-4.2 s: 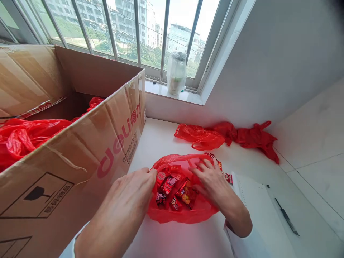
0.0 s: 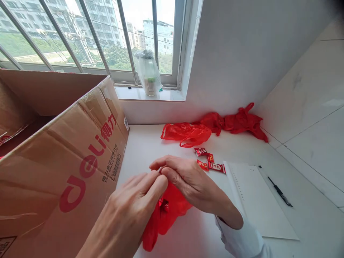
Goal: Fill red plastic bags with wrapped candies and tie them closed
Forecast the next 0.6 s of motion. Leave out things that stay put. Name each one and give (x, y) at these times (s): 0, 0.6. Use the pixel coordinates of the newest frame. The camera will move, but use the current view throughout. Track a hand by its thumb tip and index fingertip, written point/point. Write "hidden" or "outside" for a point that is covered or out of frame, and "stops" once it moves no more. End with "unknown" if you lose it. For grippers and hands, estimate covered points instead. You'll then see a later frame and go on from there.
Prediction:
right hand: (166, 177)/(152, 176) (174, 174)/(171, 178)

